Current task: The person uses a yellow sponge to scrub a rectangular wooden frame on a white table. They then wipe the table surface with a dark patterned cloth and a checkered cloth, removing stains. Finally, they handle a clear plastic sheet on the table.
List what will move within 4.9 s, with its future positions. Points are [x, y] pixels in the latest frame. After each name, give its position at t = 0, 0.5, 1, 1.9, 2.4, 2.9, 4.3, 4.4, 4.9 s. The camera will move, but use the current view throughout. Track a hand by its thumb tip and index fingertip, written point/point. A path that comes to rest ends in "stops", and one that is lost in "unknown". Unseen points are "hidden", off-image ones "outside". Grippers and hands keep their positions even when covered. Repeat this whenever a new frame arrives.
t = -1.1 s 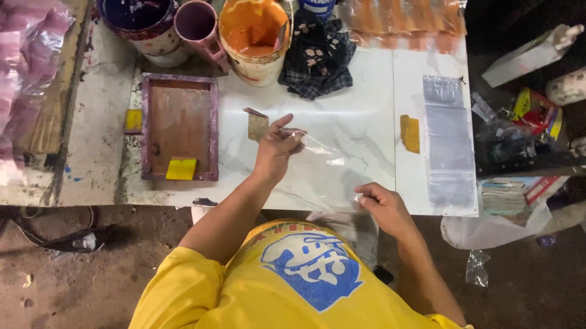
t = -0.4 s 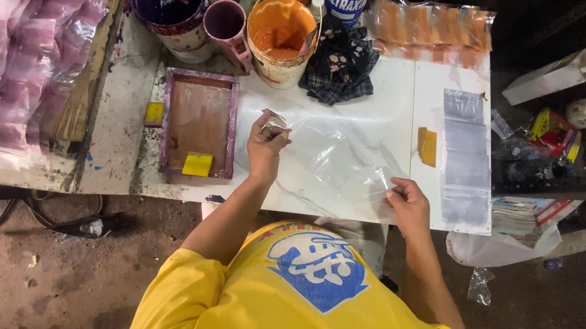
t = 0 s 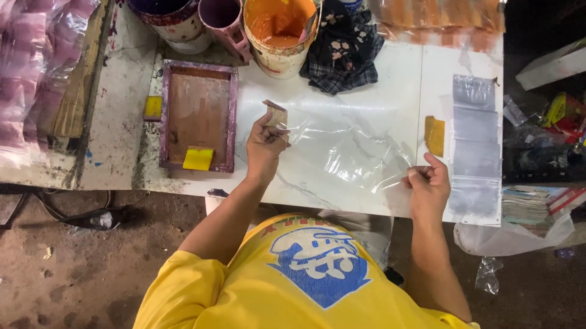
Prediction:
clear plastic sheet: [348, 157] [333, 175] [346, 175] [345, 148] [346, 149] stops
left hand: [286, 139]/[270, 113] [304, 155]/[303, 118] [333, 168]/[320, 129] [290, 137]/[290, 138] [287, 130]/[287, 134] [278, 131]/[280, 130] [282, 145]/[280, 137] [282, 143]/[279, 135] [287, 133]/[283, 131]
right hand: [411, 172]/[424, 157] [347, 156]/[347, 131] [323, 119]/[328, 121] [407, 141]/[405, 139] [410, 142]/[406, 154] [417, 146]/[413, 157] [417, 157]/[420, 157] [416, 155]/[416, 156] [406, 140]/[408, 140]

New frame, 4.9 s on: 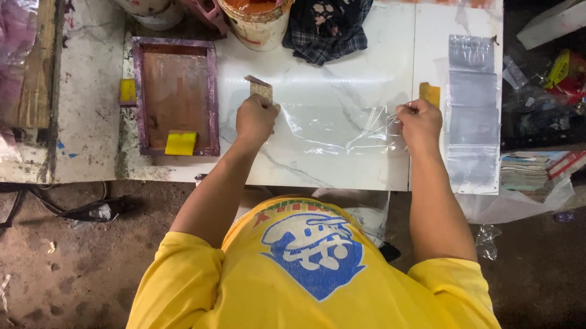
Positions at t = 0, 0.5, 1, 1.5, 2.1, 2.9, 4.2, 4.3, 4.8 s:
clear plastic sheet: [337, 128] [335, 129] [334, 129] [333, 125] [337, 122] [341, 116] [341, 104] [340, 105] [343, 108]
left hand: [272, 109]/[269, 108] [261, 111]/[264, 108] [259, 109]/[265, 110] [264, 122]/[267, 123] [271, 109]/[269, 110] [267, 95]/[268, 96] [271, 86]/[268, 96] [270, 86]/[268, 97] [276, 88]/[266, 89]
right hand: [400, 110]/[401, 110] [407, 110]/[404, 113] [407, 108]/[403, 113] [401, 123]/[402, 121] [402, 114]/[401, 121] [412, 107]/[411, 118] [419, 87]/[415, 105] [421, 90]/[418, 106] [413, 94]/[411, 99]

